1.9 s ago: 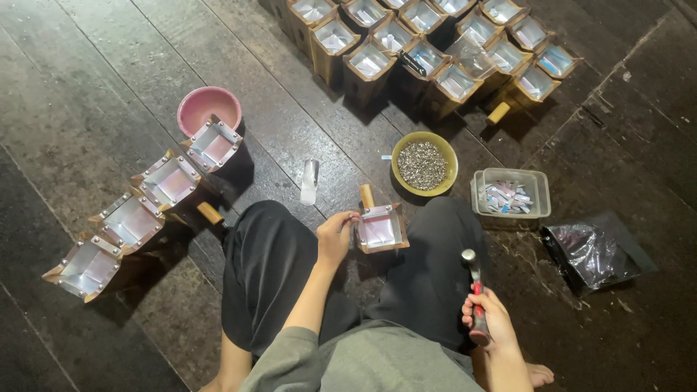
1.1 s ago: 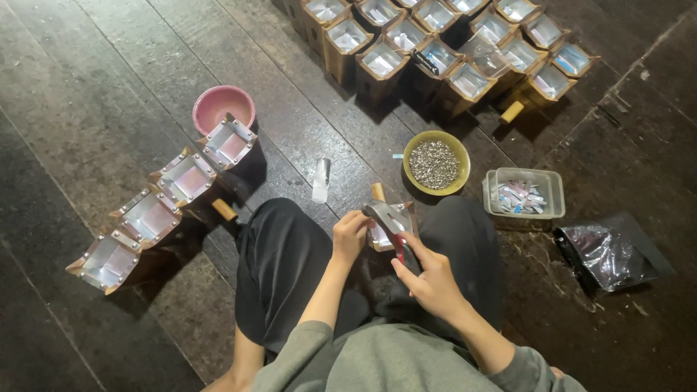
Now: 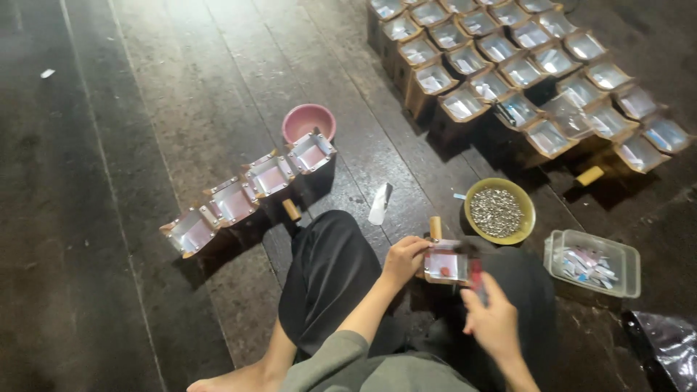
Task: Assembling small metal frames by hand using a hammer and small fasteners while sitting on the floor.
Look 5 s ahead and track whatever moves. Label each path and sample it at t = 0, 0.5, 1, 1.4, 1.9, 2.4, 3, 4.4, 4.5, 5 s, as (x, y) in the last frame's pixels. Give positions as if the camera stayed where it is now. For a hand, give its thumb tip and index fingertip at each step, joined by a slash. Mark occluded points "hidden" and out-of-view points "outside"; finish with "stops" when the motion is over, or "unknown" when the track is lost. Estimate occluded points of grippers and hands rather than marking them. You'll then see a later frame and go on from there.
claw hammer with red and black handle: (476, 278) (529, 336) (522, 336) stops
left hand: (423, 253)/(430, 244) (421, 252)/(428, 243) (428, 250)/(429, 239) (426, 247)/(429, 237) (428, 248)/(430, 238) (428, 247)/(427, 242) (426, 239)/(426, 238) (423, 249)/(407, 242) stops
right hand: (466, 296)/(473, 276) (529, 346)/(516, 337) (532, 327)/(556, 327) (498, 228)/(498, 218) (479, 222)/(478, 222) (484, 223)/(486, 223) (484, 223)/(486, 224) (421, 243)/(419, 242) (422, 245)/(420, 245) (422, 248)/(420, 249)

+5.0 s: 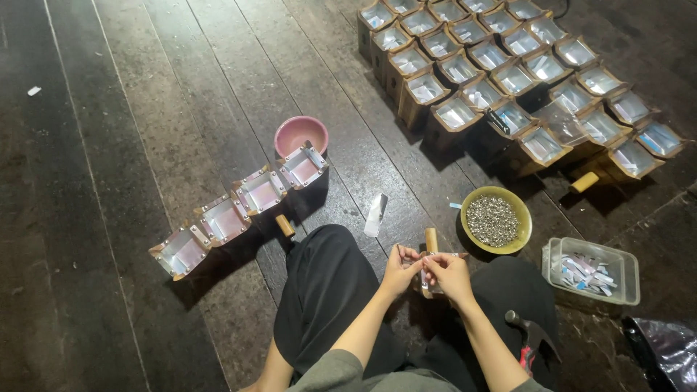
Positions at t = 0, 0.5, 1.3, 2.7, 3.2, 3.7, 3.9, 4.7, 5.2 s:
claw hammer with red and black handle: (528, 351) (528, 351) (528, 354) (511, 304) (555, 359) (548, 348) (548, 351) (547, 354) (554, 355)
thin metal pin: (400, 252) (401, 253) (400, 250) (399, 261) hidden hidden hidden (375, 229) (383, 241)
left hand: (424, 262)/(407, 254) (425, 262)/(408, 254) (422, 261)/(407, 255) (435, 272)/(414, 259) (432, 265)/(428, 256) (423, 259)/(423, 250) (434, 256)/(432, 251) (392, 235)/(375, 230) (376, 237)/(377, 229)
right hand: (424, 260)/(423, 260) (423, 260)/(426, 264) (513, 372)/(532, 388) (489, 320)/(503, 302) (533, 378)/(538, 361) (527, 367)/(529, 352) (525, 366)/(529, 357) (525, 371)/(541, 369) (536, 370)/(553, 372)

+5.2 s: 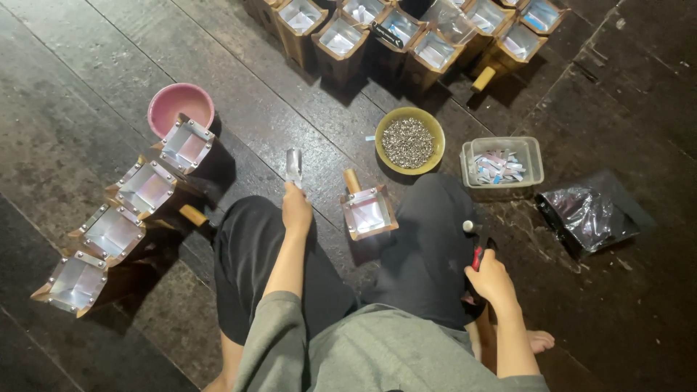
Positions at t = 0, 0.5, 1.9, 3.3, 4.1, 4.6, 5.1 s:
claw hammer with red and black handle: (478, 255) (458, 249) (415, 250) (415, 250) (415, 250) (415, 250) (435, 243)
thin metal pin: (303, 204) (316, 214) (317, 206) (337, 207) stops
left hand: (300, 200)/(297, 191) (349, 215)/(326, 218) (345, 213)/(320, 207) (364, 215)/(341, 208) (363, 213)/(339, 207) stops
right hand: (471, 268)/(485, 263) (445, 264)/(467, 262) (411, 163)/(412, 164) (393, 187)/(390, 190) (362, 211)/(365, 213) (375, 205)/(372, 208) (457, 259)/(464, 246)

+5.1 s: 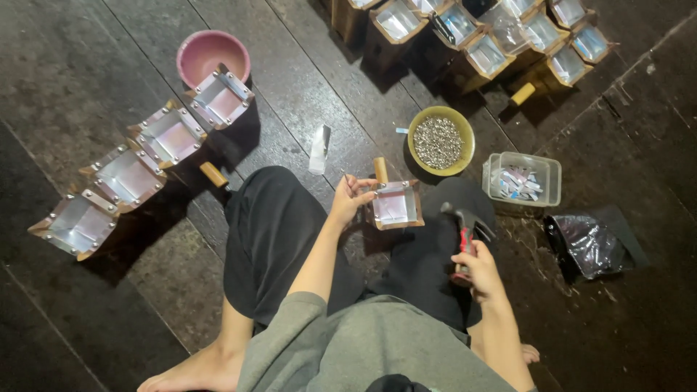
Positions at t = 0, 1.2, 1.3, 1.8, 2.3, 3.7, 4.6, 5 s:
claw hammer with red and black handle: (465, 242) (476, 252) (475, 251) (476, 251) (467, 234) (468, 269) (473, 253) (473, 253)
thin metal pin: (347, 181) (330, 177) (343, 183) hidden hidden hidden hidden (342, 185)
left hand: (374, 194)/(351, 184) (351, 184)/(359, 188) (360, 188)/(369, 186) (366, 189)/(369, 190) (367, 193)/(373, 192) (376, 196)/(379, 181) (366, 184)/(376, 191) (368, 190)/(348, 187)
right hand: (456, 259)/(463, 247) (464, 265)/(468, 256) (462, 262)/(466, 253) (461, 263)/(466, 253) (440, 254)/(454, 230) (459, 282)/(470, 280) (382, 202)/(385, 202) (376, 187)/(377, 189)

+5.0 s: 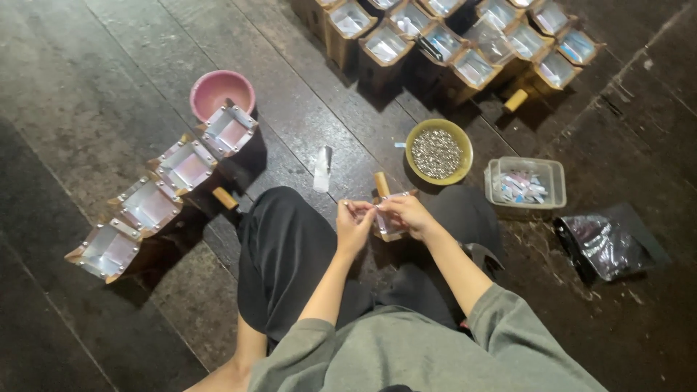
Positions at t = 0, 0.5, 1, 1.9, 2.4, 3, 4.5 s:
right hand: (381, 207)/(381, 208) (382, 201)/(378, 202) (377, 199)/(374, 202) (372, 195)/(371, 201) (372, 191)/(377, 201) (378, 198)/(377, 200) (379, 210)/(378, 209)

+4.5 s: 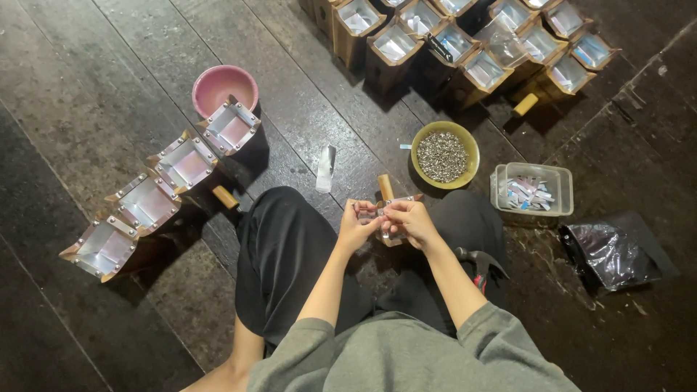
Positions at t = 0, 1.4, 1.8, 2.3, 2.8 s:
claw hammer with red and black handle: (480, 279) (479, 284) (435, 248) (415, 237) (419, 238)
left hand: (383, 218)/(359, 209) (389, 225)/(366, 206) (401, 249)/(367, 219) stops
right hand: (386, 211)/(385, 210) (478, 297)/(475, 295) (431, 258)/(442, 237) (418, 239)/(421, 239) (421, 239)/(426, 235)

